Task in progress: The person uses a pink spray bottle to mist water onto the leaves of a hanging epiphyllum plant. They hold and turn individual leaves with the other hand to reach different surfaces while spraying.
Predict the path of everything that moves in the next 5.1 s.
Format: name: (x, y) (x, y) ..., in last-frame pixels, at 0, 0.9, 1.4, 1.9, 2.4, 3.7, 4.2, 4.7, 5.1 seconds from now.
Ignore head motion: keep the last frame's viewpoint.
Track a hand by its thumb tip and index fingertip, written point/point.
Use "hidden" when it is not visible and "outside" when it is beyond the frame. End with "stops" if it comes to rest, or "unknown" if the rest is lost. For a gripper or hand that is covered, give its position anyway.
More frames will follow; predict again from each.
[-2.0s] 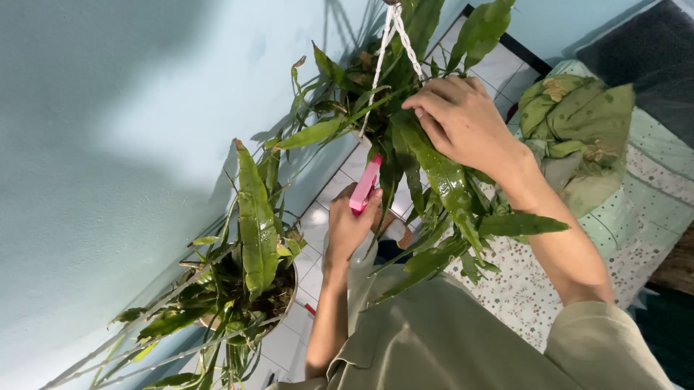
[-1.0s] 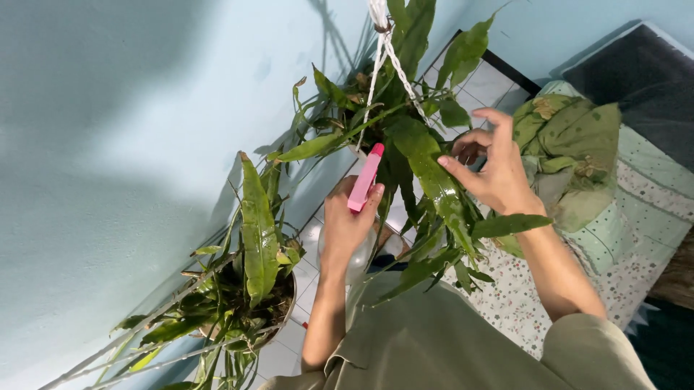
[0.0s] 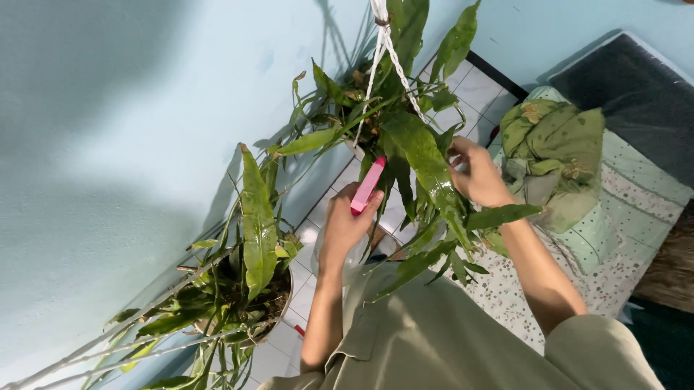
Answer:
left hand: (379, 212)/(368, 215) (387, 194)/(376, 195) (378, 192)/(370, 196) (379, 200)/(368, 198) (384, 191)/(371, 196) (386, 197)/(373, 200) (384, 195)/(372, 200) (385, 199)/(371, 202) (388, 194)/(373, 202)
right hand: (448, 170)/(442, 161) (432, 218)/(419, 203) (388, 199)/(394, 174) (395, 187)/(405, 163) (399, 181)/(399, 170) (393, 166)/(402, 175) (390, 173)/(390, 166) (397, 184)/(393, 179) (396, 172)/(388, 162)

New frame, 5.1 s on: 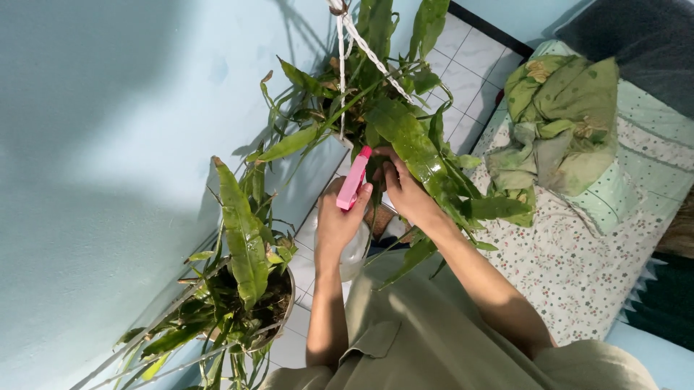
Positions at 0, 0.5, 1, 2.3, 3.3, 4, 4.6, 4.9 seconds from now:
pink spray bottle: (350, 192) (350, 193) (352, 194) (347, 190) (346, 181) (342, 182) (351, 183) (352, 172)
left hand: (376, 190)/(363, 200) (374, 189)/(362, 196) (375, 193)/(363, 199) (369, 190)/(357, 194) (366, 177)/(358, 198) (361, 181)/(351, 178) (377, 180)/(363, 187) (375, 166)/(361, 177)
right hand: (383, 165)/(376, 154) (379, 174)/(379, 182) (379, 151)/(392, 162) (380, 165)/(394, 163) (384, 171)/(392, 149) (370, 185)/(385, 152) (393, 170)/(405, 134) (409, 160)/(404, 134)

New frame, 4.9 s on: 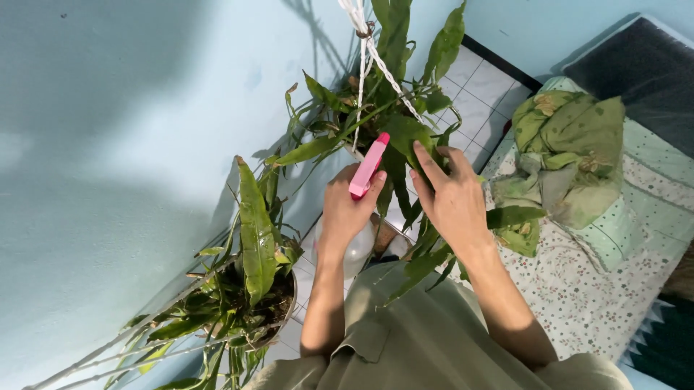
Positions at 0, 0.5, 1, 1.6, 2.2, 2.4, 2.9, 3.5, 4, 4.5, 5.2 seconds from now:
pink spray bottle: (364, 179) (358, 167) (348, 176) (343, 181) (344, 183) (346, 184) (358, 184) (366, 183) stops
left hand: (386, 175)/(372, 185) (382, 165)/(370, 182) (367, 172)/(360, 192) (359, 174)/(350, 191) (361, 180)/(354, 195) (360, 180)/(353, 196) (369, 178)/(359, 189) (366, 191)/(360, 193) (366, 190)/(358, 193) (373, 184)/(361, 194) (376, 177)/(364, 186)

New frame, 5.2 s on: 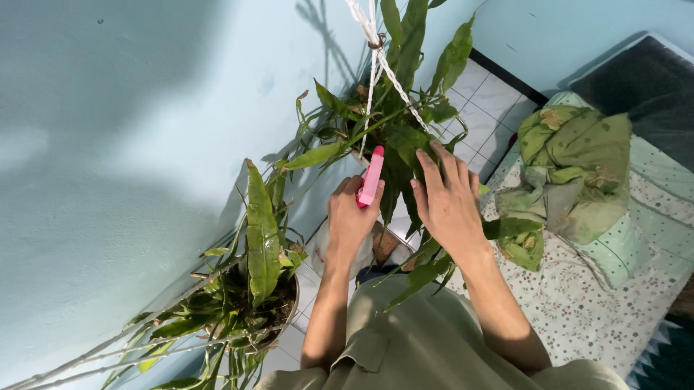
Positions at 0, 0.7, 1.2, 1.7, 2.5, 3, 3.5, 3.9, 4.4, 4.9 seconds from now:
pink spray bottle: (370, 186) (365, 186) (366, 187) (359, 190) (361, 192) (361, 195) (331, 215) (318, 220) (330, 205) (348, 193)
epiphyllum plant with white rope hanger: (396, 126) (395, 125) (396, 126) (394, 127) (393, 127) (394, 127) (384, 134) stops
left hand: (381, 184)/(370, 193) (380, 182)/(368, 191) (381, 187)/(370, 197) (375, 186)/(365, 193) (376, 189)/(366, 197) (378, 188)/(366, 200) (343, 202)/(340, 206) (328, 206)/(324, 205) (340, 191)/(334, 189) (360, 183)/(353, 180)
right hand: (417, 181)/(419, 152) (416, 181)/(418, 153) (416, 180)/(418, 152) (413, 183)/(418, 153) (413, 184)/(419, 154) (412, 184)/(419, 153) (361, 180)/(354, 161) (314, 162)/(316, 155) (343, 158)/(340, 152) (366, 131)/(366, 142)

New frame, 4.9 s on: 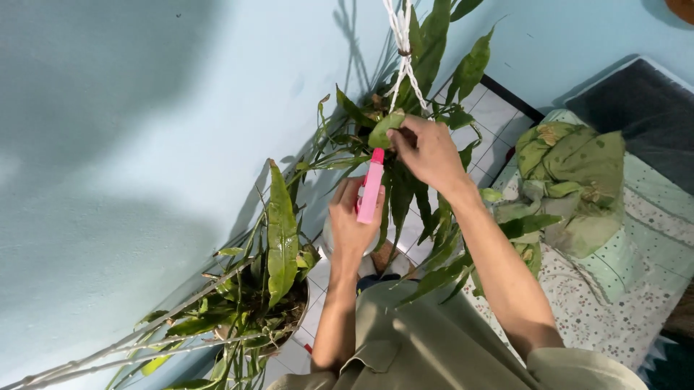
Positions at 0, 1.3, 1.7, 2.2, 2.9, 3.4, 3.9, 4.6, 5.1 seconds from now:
pink spray bottle: (369, 196) (376, 170) (378, 178) (381, 182) (386, 182) (383, 180) (383, 179) (379, 178) (384, 178)
left hand: (381, 186)/(373, 183) (394, 165)/(382, 179) (397, 170)/(383, 174) (395, 175)/(380, 188) (399, 172)/(387, 181) (397, 172)/(384, 186) (397, 170)/(385, 184) (394, 168)/(383, 186) (399, 171)/(387, 178)
right hand: (389, 136)/(390, 146) (403, 125)/(395, 141) (406, 126)/(398, 143) (407, 126)/(396, 141) (408, 131)/(402, 145) (406, 129)/(397, 142) (404, 130)/(398, 144) (402, 127)/(392, 143) (407, 129)/(399, 142)

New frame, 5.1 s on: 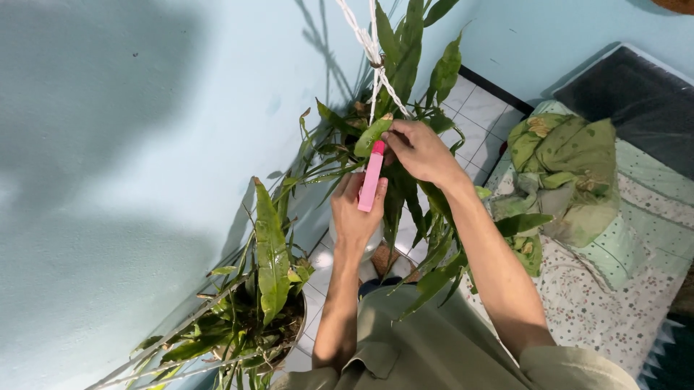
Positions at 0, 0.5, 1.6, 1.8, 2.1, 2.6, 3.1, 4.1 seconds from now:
pink spray bottle: (370, 186) (362, 188) (358, 193) (360, 191) (362, 191) (358, 190) (341, 202) (374, 206)
left hand: (384, 178)/(373, 186) (374, 179)/(366, 187) (371, 182)/(362, 186) (373, 181)/(364, 184) (373, 182)/(365, 183) (367, 182)/(361, 184) (351, 191)/(346, 192) (388, 196)/(378, 203)
right hand: (388, 137)/(381, 150) (379, 136)/(379, 150) (376, 139)/(373, 124) (374, 138)/(380, 132) (374, 139)/(373, 141) (373, 143)/(379, 150) (356, 152)/(357, 146) (407, 152)/(407, 152)

